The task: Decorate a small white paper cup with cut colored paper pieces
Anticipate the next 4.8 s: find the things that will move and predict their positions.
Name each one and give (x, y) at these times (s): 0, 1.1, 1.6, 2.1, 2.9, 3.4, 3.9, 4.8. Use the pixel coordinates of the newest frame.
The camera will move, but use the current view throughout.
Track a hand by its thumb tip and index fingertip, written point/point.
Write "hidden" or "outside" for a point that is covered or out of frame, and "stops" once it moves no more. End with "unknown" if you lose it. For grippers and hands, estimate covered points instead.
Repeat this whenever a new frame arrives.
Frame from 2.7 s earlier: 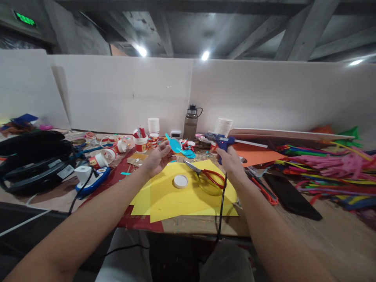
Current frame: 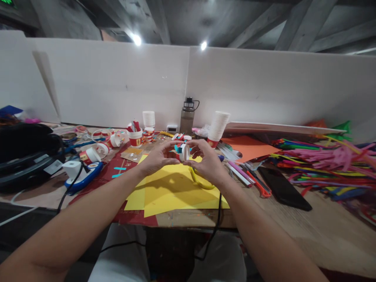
turquoise paper cutout with strips: (177, 150) (177, 148) (175, 141) (175, 144) (179, 150) (176, 147) stops
left hand: (181, 162)/(184, 144) (180, 161)/(185, 149) (173, 145)/(183, 149) (174, 150)/(182, 150) (181, 163)/(185, 144) (180, 159)/(182, 142) (181, 161)/(183, 142) (177, 153)/(180, 142)
right hand: (183, 162)/(185, 144) (181, 162)/(184, 146) (192, 145)/(187, 146) (187, 152)/(188, 140) (181, 166)/(183, 138) (180, 164)/(184, 140) (183, 159)/(183, 143) (181, 159)/(184, 142)

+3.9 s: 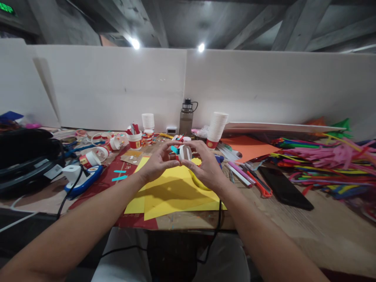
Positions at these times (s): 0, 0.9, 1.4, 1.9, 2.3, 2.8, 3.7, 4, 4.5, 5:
left hand: (180, 162)/(182, 144) (176, 155)/(178, 144) stops

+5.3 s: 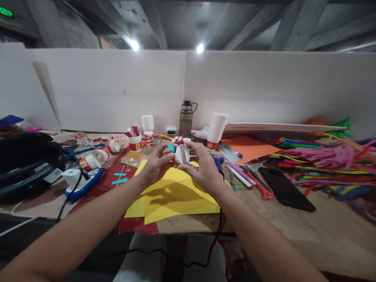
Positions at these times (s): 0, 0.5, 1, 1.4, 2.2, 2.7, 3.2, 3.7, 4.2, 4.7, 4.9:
right hand: (178, 166)/(183, 144) (179, 163)/(182, 147) (179, 163)/(182, 148) (180, 163)/(182, 148) (179, 164)/(182, 148) (179, 165)/(183, 149) stops

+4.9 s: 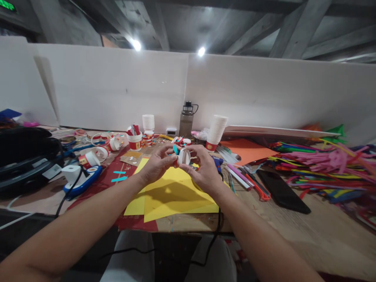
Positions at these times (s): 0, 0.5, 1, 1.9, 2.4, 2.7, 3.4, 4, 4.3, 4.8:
left hand: (178, 156)/(179, 149) (176, 153)/(179, 146) (174, 149)/(176, 144) (177, 152)/(178, 146) stops
right hand: (180, 165)/(184, 151) (180, 164)/(186, 147) (188, 155)/(191, 146) (178, 166)/(185, 148) stops

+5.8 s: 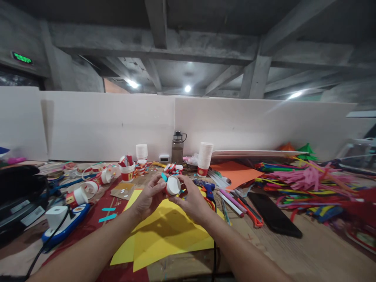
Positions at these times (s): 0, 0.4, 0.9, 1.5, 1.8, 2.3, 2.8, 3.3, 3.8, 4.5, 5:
white paper cup base: (173, 186) (173, 185) (173, 185) (171, 185) (173, 185) (175, 186) (176, 187) (175, 187) (168, 179) (166, 181) (169, 179)
turquoise paper cutout with strips: (165, 178) (165, 177) (164, 177) (163, 177) (164, 178) (168, 180) (169, 181) (169, 184) (160, 175) (157, 177) (161, 180)
left hand: (166, 183)/(167, 176) (165, 182)/(167, 176) (165, 183)/(167, 176) (164, 182)/(167, 175) (165, 182)/(166, 175) (169, 186)/(169, 178) (169, 187)/(169, 177) (171, 192)/(171, 180) (163, 181)/(162, 174) (159, 181)/(159, 174) (163, 185)/(160, 170)
right hand: (170, 198)/(173, 180) (169, 198)/(174, 178) (168, 198)/(172, 179) (167, 197)/(172, 178) (167, 197)/(171, 178) (168, 196)/(172, 176) (168, 195)/(173, 177) (177, 185)/(176, 174) (183, 180)/(184, 176) (164, 228)/(157, 212) (174, 181)/(168, 185)

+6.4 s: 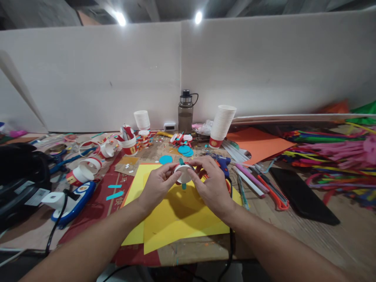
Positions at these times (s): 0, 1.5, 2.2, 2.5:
white paper cup base: (183, 173) (179, 167) (177, 167) (177, 170)
turquoise paper cutout with strips: (184, 184) (180, 179) (177, 179) (179, 183)
left hand: (182, 171)/(183, 167) (175, 161)/(181, 165) (172, 161)/(179, 164) (178, 167)/(181, 166)
right hand: (190, 169)/(188, 165) (193, 161)/(189, 163) (189, 165)/(187, 166) (187, 167)/(186, 166)

